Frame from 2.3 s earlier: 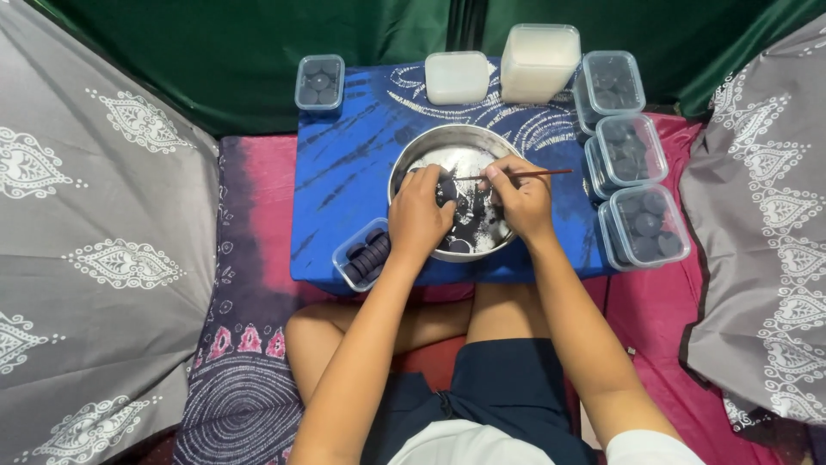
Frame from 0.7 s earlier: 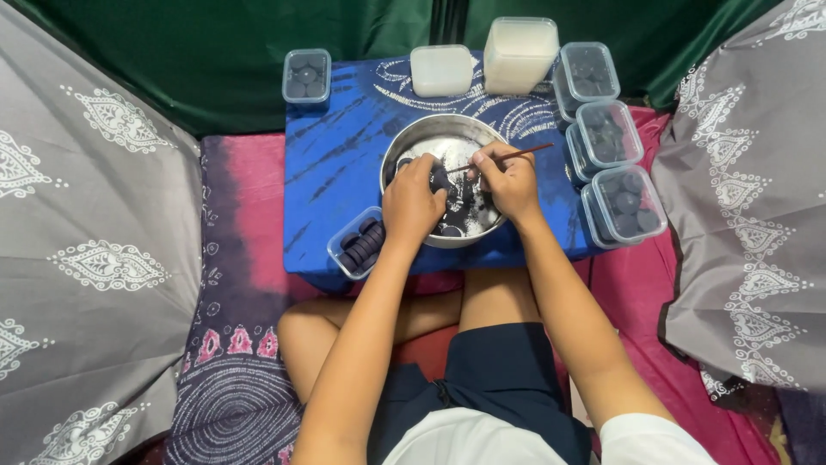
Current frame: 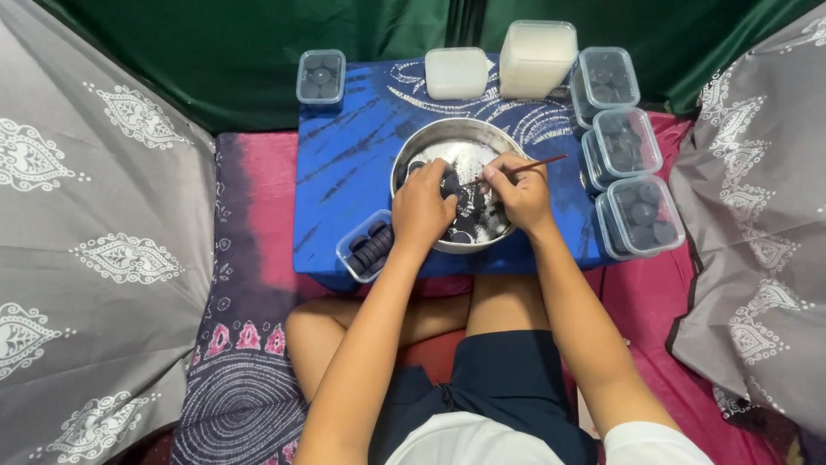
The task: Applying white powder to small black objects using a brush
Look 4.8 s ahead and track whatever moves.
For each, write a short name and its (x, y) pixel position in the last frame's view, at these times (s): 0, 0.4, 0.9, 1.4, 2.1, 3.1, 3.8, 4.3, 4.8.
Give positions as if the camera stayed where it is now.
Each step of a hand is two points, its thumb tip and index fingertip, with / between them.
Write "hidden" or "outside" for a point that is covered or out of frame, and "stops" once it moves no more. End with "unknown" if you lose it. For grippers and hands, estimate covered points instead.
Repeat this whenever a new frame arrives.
right hand: (484, 164)/(482, 181) (486, 160)/(483, 177) (502, 153)/(494, 162) (480, 163)/(477, 176) (481, 163)/(477, 177) (485, 160)/(479, 177) (487, 156)/(480, 173) stops

